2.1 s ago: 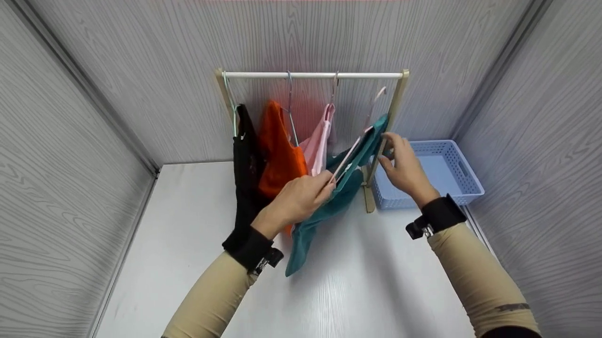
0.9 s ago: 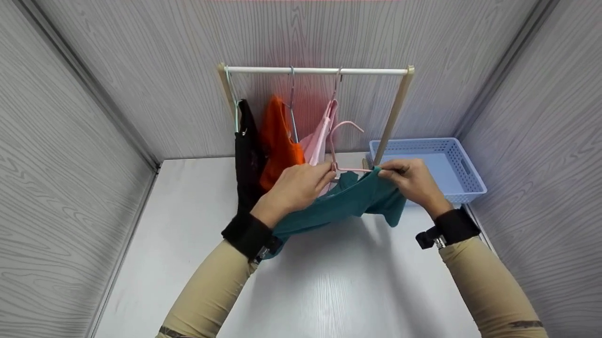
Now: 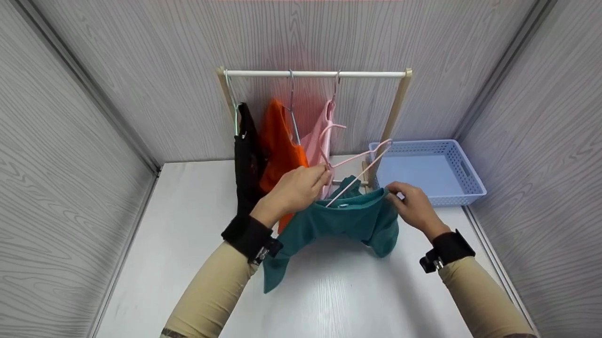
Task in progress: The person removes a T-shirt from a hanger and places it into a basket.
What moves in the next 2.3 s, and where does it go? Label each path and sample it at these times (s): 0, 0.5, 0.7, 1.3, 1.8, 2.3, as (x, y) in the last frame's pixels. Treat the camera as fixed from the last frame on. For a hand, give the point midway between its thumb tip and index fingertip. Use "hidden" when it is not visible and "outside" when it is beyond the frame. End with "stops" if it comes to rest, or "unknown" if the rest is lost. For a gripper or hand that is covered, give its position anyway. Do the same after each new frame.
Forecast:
teal T-shirt: (339, 222) (332, 244) (326, 252) (338, 265) (340, 254) (340, 254)
pink hanger: (335, 171) (350, 165) (348, 168) (344, 170) (353, 157) (363, 134)
left hand: (325, 176) (350, 163) (350, 158) (349, 150) (361, 129) (366, 110)
right hand: (380, 189) (334, 223) (330, 239) (344, 250) (361, 241) (365, 242)

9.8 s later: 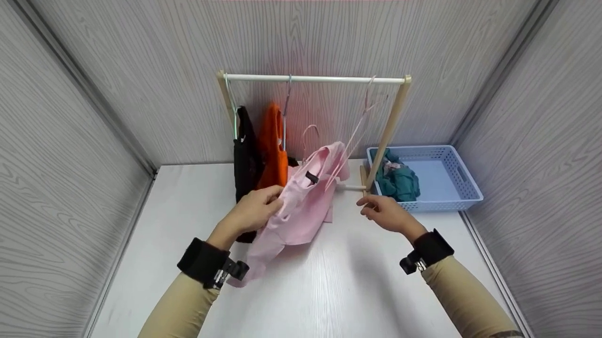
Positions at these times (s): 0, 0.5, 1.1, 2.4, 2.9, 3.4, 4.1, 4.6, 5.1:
pink T-shirt: (301, 205) (299, 211) (296, 219) (308, 227) (306, 230) (306, 236) (301, 241) (296, 246) (294, 260)
pink hanger: (306, 158) (310, 179) (313, 201) (309, 200) (294, 204) (292, 201) (313, 192) (325, 188) (329, 182)
left hand: (282, 192) (265, 206) (266, 207) (300, 200) (281, 204) (278, 200) (302, 193) (314, 186) (322, 178)
right hand: (355, 204) (350, 193) (363, 189) (366, 202) (379, 208) (371, 216) (326, 222) (305, 231) (301, 256)

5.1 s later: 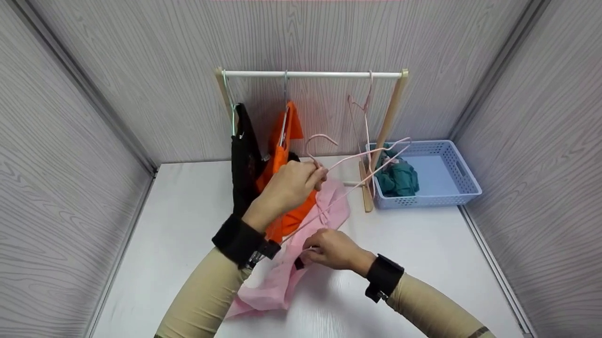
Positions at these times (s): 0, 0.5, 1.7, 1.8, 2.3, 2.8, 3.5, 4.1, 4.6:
pink T-shirt: (293, 255) (313, 255) (313, 255) (313, 255) (313, 255) (313, 255) (310, 251) (319, 262) (337, 259)
pink hanger: (327, 177) (293, 174) (326, 142) (327, 140) (330, 134) (331, 139) stops
left hand: (320, 172) (281, 166) (327, 111) (330, 105) (330, 100) (323, 126) (300, 222) (295, 232) (295, 236)
right hand: (301, 251) (336, 239) (361, 243) (361, 243) (359, 246) (351, 247) (295, 257) (318, 263) (339, 247)

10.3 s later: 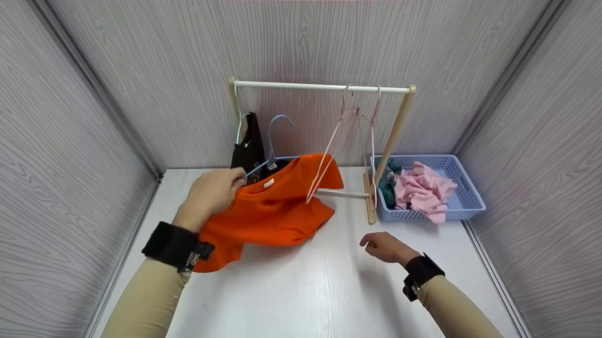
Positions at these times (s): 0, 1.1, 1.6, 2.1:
orange T-shirt: (273, 211) (303, 239) (309, 245) (318, 242)
blue hanger: (271, 161) (314, 194) (315, 204) (295, 202)
left hand: (241, 179) (275, 201) (306, 205) (283, 205)
right hand: (360, 243) (344, 214) (349, 215) (378, 212)

